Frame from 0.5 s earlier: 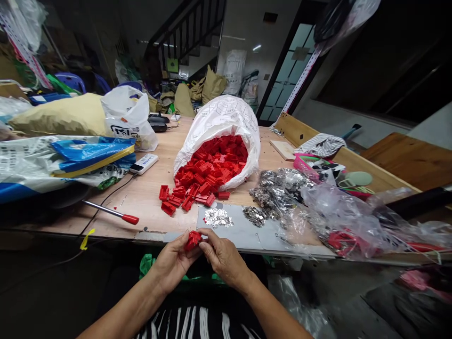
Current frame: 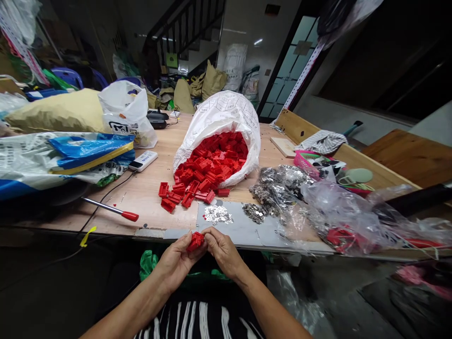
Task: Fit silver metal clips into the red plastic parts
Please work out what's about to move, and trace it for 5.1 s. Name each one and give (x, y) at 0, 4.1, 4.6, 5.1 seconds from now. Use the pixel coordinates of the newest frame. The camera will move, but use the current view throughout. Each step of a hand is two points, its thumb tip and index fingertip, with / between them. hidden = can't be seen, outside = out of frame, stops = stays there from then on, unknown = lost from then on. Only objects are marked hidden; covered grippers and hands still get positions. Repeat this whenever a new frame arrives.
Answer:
right hand: (204, 236)/(200, 242) (385, 222)/(380, 222) (359, 212)/(350, 208) (243, 206)/(241, 206)

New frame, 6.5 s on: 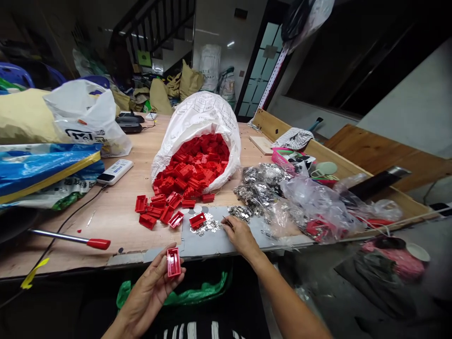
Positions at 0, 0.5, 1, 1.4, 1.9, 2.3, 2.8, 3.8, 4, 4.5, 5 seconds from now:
red plastic part: (173, 262) (173, 264) (176, 267) (173, 256) (173, 261) (176, 255) (178, 249) (182, 265) (183, 266) (184, 268) (188, 273)
small yellow-handled screwdriver: hidden hidden hidden hidden hidden hidden hidden (188, 257) (188, 258) (200, 249) (202, 255)
left hand: (171, 259)/(172, 245) (172, 265)/(174, 252) (178, 267)/(177, 254) (173, 258)/(173, 245) (174, 261)/(174, 247) (178, 257)/(176, 244) (172, 249)/(176, 243) (176, 255)/(180, 258) (177, 257)/(179, 258) (179, 258)/(180, 257) (187, 261)/(187, 264)
right hand: (225, 226)/(222, 225) (244, 219)/(241, 219) (236, 217)/(235, 217) (243, 229)/(238, 225) (237, 225)/(236, 225) (236, 224)/(234, 224) (226, 224)/(226, 226) (192, 256)/(182, 259) (190, 258)/(181, 261) (194, 252)/(192, 253) (190, 268)/(197, 260)

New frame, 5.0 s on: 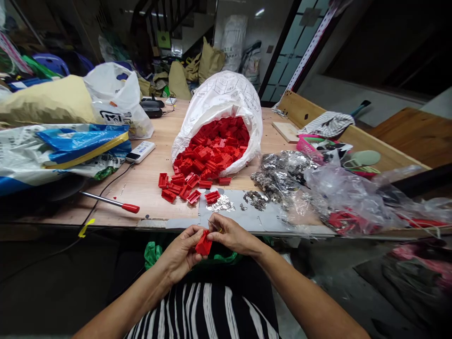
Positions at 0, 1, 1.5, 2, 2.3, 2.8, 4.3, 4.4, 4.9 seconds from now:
red plastic part: (204, 244) (203, 249) (197, 235) (199, 232) (199, 229) (200, 231) (200, 219) stops
small yellow-handled screwdriver: (218, 227) (221, 239) hidden hidden hidden (222, 222) (213, 225) stops
left hand: (205, 230)/(205, 234) (205, 258)/(210, 244) (199, 239)/(198, 222) (200, 236)/(200, 222) (202, 233)/(200, 220) (204, 237)/(201, 225) (202, 224)/(207, 213) stops
right hand: (207, 237)/(214, 232) (211, 249)/(211, 239) (238, 209)/(236, 209) (237, 208)/(235, 205) (238, 207)/(235, 208) (209, 223)/(211, 228) (214, 226)/(209, 225) stops

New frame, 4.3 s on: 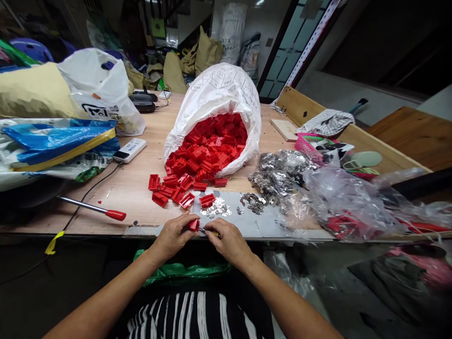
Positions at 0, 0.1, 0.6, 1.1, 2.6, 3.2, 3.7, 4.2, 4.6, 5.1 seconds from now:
red plastic part: (207, 201) (207, 201) (207, 201) (207, 201) (207, 202) (186, 235) (184, 239) stops
left hand: (196, 231)/(201, 218) (195, 231)/(201, 218) (195, 229)/(200, 218) (193, 234)/(190, 222) (189, 264)/(194, 253) (185, 237)/(189, 228) (188, 239)/(187, 231) (192, 243)/(190, 234) (193, 251)/(188, 233) (192, 249)/(186, 231)
right hand: (208, 232)/(203, 231) (208, 232)/(203, 231) (207, 232)/(202, 233) (212, 237)/(205, 232) (213, 205)/(209, 200) (232, 220)/(232, 216) (238, 216)/(236, 215) (246, 221)/(241, 215) (238, 217)/(236, 217) (244, 216)/(242, 215)

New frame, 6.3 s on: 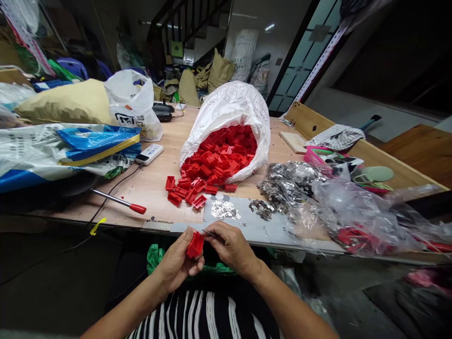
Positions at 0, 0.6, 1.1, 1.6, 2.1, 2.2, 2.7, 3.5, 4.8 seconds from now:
red plastic part: (195, 246) (196, 250) (200, 263) (209, 249) (201, 242) (201, 242) (201, 236) (203, 236) (210, 211)
small yellow-handled screwdriver: (210, 234) (212, 236) (215, 248) (223, 243) hidden hidden hidden (221, 237) (232, 227)
left hand: (190, 225)/(200, 240) (195, 230)/(201, 246) (204, 240)/(208, 252) (215, 258)/(216, 243) (204, 245)/(203, 235) (204, 246)/(203, 235) (202, 236)/(201, 224) (203, 234)/(205, 220) (213, 218)/(219, 205)
right hand: (206, 236)/(202, 238) (208, 240)/(203, 240) (206, 258)/(208, 246) (211, 247)/(215, 243) (244, 216)/(241, 217) (241, 215)/(240, 216) (237, 215)/(233, 213) (212, 242)/(211, 241) (229, 230)/(225, 225)

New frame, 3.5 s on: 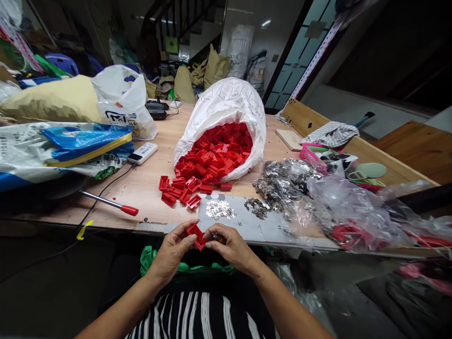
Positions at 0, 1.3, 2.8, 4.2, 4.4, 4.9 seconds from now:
red plastic part: (196, 236) (204, 210) (185, 221) (197, 226) stops
small yellow-handled screwdriver: (215, 237) (226, 227) (206, 236) (207, 233) (206, 238) (213, 233)
left hand: (196, 234)/(198, 220) (207, 218)/(213, 205) (186, 221)/(185, 208) (197, 226)/(197, 212) stops
right hand: (206, 243)/(204, 242) (224, 230)/(219, 224) (210, 236)/(202, 232) (205, 237)/(198, 231) (205, 238)/(198, 235) (207, 234)/(204, 234)

